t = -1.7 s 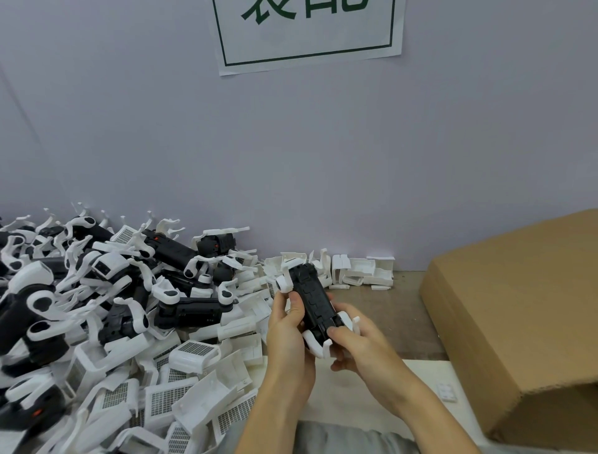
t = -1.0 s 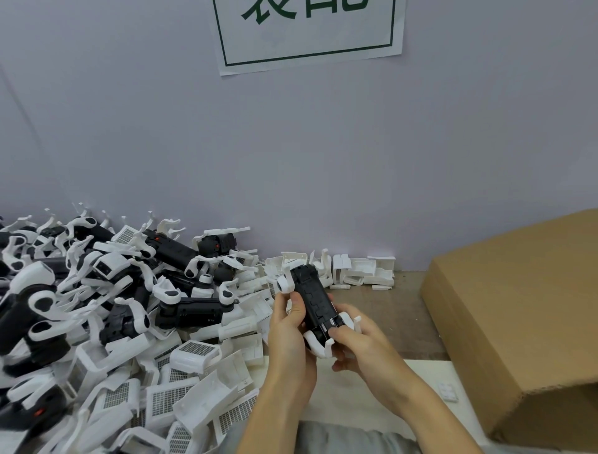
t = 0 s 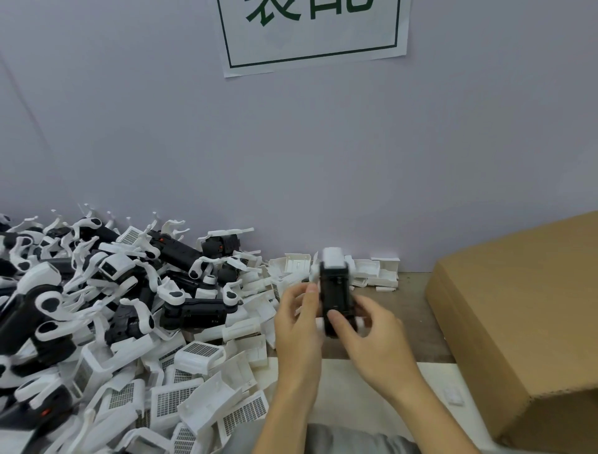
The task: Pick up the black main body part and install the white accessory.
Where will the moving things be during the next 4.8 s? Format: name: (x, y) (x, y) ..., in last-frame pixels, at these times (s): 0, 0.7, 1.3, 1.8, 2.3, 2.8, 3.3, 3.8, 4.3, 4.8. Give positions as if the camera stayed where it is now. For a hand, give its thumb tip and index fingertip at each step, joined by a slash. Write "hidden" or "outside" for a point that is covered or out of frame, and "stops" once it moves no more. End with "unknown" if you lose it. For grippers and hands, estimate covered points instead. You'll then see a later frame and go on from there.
black robot dog body with white legs: (335, 295) (263, 295) (264, 292) (325, 311) (339, 319) (340, 317) (339, 314) (332, 311) (333, 311) (343, 318)
white grille cover: hidden hidden hidden (384, 329) (348, 309) (344, 315) (346, 311) (339, 311) (339, 311) (344, 318)
left hand: (314, 284)/(321, 285) (241, 282)/(268, 277) (241, 280)/(269, 277) (310, 286)/(329, 291) (325, 292)/(356, 296) (334, 295)/(349, 292) (327, 301)/(349, 310) (319, 291)/(340, 290) (320, 290)/(338, 290) (336, 298)/(352, 299)
right hand: (329, 307)/(328, 299) (335, 330)/(325, 315) (304, 309)/(299, 319) (370, 303)/(373, 311) (351, 280)/(344, 266) (352, 292)/(347, 282) (338, 296)/(333, 297) (319, 309)/(320, 309) (322, 311)/(321, 316) (348, 296)/(328, 305)

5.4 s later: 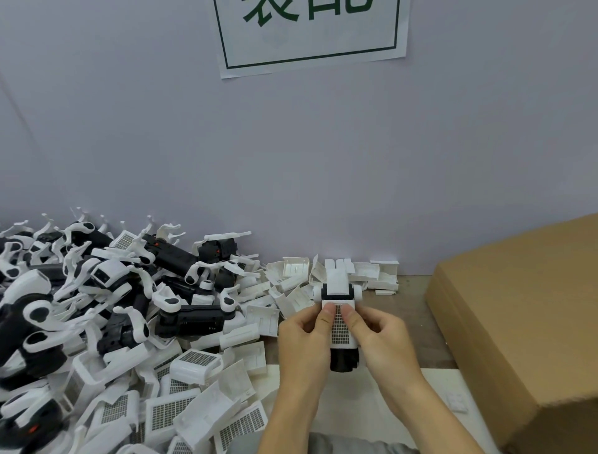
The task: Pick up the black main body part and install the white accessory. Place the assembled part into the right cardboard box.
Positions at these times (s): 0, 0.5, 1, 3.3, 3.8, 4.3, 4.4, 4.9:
black robot dog body with white legs: (341, 325) (344, 319) (333, 310) hidden hidden hidden hidden hidden
white grille cover: (341, 324) (343, 316) (335, 305) hidden hidden hidden hidden hidden
black robot dog body with white legs: (222, 279) (222, 279) (222, 279) (222, 279) (218, 281) (266, 235) (289, 227) (330, 309)
left hand: (330, 302)/(346, 303) (328, 306)/(344, 307) (324, 298)/(327, 308) (302, 310)/(318, 302) unknown
right hand: (343, 305)/(333, 305) (345, 311)/(337, 300) (330, 309)/(331, 297) (450, 224)/(435, 217) (218, 268)/(235, 271) (305, 208)/(308, 218) (328, 211)/(329, 222) (365, 324)/(339, 319)

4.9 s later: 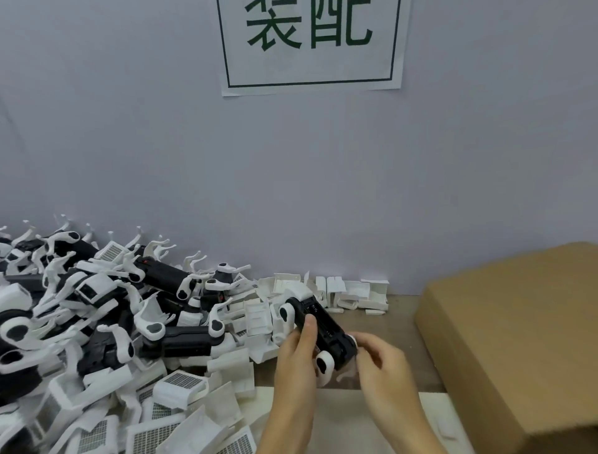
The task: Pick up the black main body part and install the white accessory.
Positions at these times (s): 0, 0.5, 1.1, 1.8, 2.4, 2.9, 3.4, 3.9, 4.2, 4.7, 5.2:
black robot dog body with white legs: (322, 330) (326, 328) (340, 334) (335, 330) (324, 339) (316, 353) (321, 366) (334, 362) (323, 371) (323, 361) (322, 359)
left hand: (314, 313)/(331, 323) (333, 324)/(336, 324) (338, 359)/(351, 337) (334, 337)/(342, 321) (311, 310)/(327, 327) (294, 336)/(319, 339) (313, 335)/(322, 334) (326, 332)/(327, 331) (314, 346)/(321, 340) (324, 345)/(323, 327) (324, 346)/(324, 331)
right hand: (357, 346)/(332, 341) (313, 370)/(322, 336) (320, 345)/(337, 300) (345, 321)/(343, 309) (336, 346)/(327, 356) (350, 358)/(360, 354) (330, 387)/(314, 395) (336, 395)/(321, 382) (336, 419)/(320, 394) (329, 388)/(318, 376) (331, 391)/(319, 381)

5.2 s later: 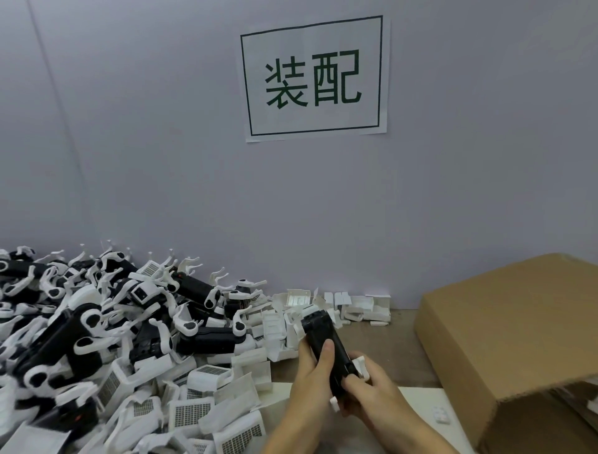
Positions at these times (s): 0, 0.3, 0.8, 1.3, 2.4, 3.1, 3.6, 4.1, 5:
black robot dog body with white legs: (329, 350) (329, 352) (328, 350) (326, 348) (287, 321) (310, 348) (325, 353) (306, 347) (327, 351)
white grille cover: hidden hidden hidden hidden hidden (336, 359) (364, 355) (342, 357) (328, 353)
left hand: (330, 340)/(330, 328) (331, 340)/(331, 328) (330, 337)/(329, 327) (326, 336)/(327, 327) (297, 308)/(304, 321) (325, 344)/(310, 340) (338, 348)/(323, 342) (318, 342)/(306, 341) (322, 338)/(327, 337)
right hand: (337, 381)/(327, 372) (331, 376)/(322, 369) (328, 378)/(324, 370) (332, 379)/(324, 370) (346, 373)/(335, 378) (326, 367)/(324, 349) (359, 353)/(356, 339) (327, 368)/(326, 352) (335, 348)/(330, 369)

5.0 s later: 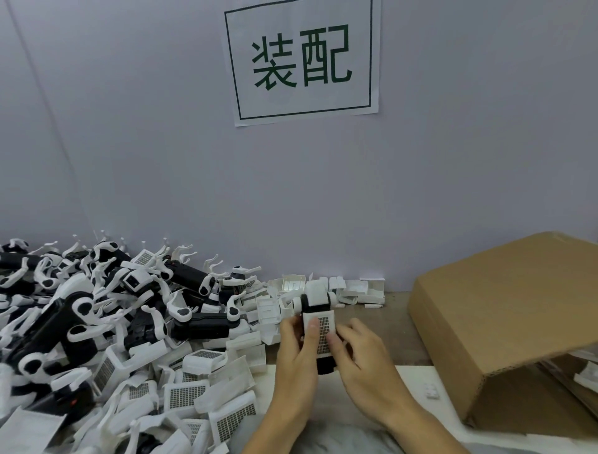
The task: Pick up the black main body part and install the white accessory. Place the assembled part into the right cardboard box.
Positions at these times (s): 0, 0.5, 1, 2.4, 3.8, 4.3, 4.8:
black robot dog body with white legs: (319, 332) (333, 339) (333, 336) (330, 329) hidden hidden hidden
white grille cover: (320, 334) (332, 339) (333, 334) (332, 328) hidden hidden hidden
left hand: (314, 320)/(319, 319) (326, 320)/(334, 326) (322, 329)/(334, 330) (315, 319)/(306, 311) (339, 355)/(341, 350) outside/(224, 365) outside
right hand: (327, 330)/(322, 350) (334, 322)/(323, 331) (339, 321)/(327, 324) (330, 353)/(329, 314) (379, 324)/(362, 320) (354, 381)/(337, 387) (355, 385)/(336, 391)

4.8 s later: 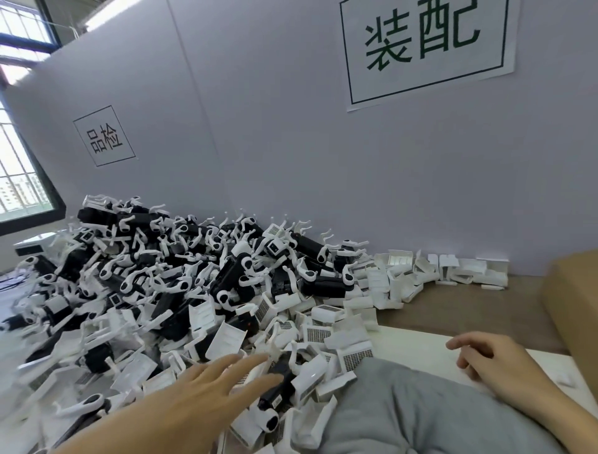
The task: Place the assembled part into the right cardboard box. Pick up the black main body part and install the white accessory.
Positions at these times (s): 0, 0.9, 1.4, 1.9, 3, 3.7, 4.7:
black robot dog body with white legs: (276, 388) (349, 283) (453, 296) (457, 300) (466, 317) (483, 325) (418, 303)
left hand: (244, 430)/(288, 369) (326, 248)/(331, 266) (456, 315)/(459, 323) (440, 299)/(457, 311) (470, 322)/(471, 308) (488, 337)/(482, 307) (413, 291)/(430, 302)
right hand: (469, 356)/(449, 356) (466, 352)/(448, 353) (479, 298)/(449, 320) (446, 333)/(466, 306) (445, 334)/(444, 332) (466, 313)/(483, 299) (446, 312)/(436, 322)

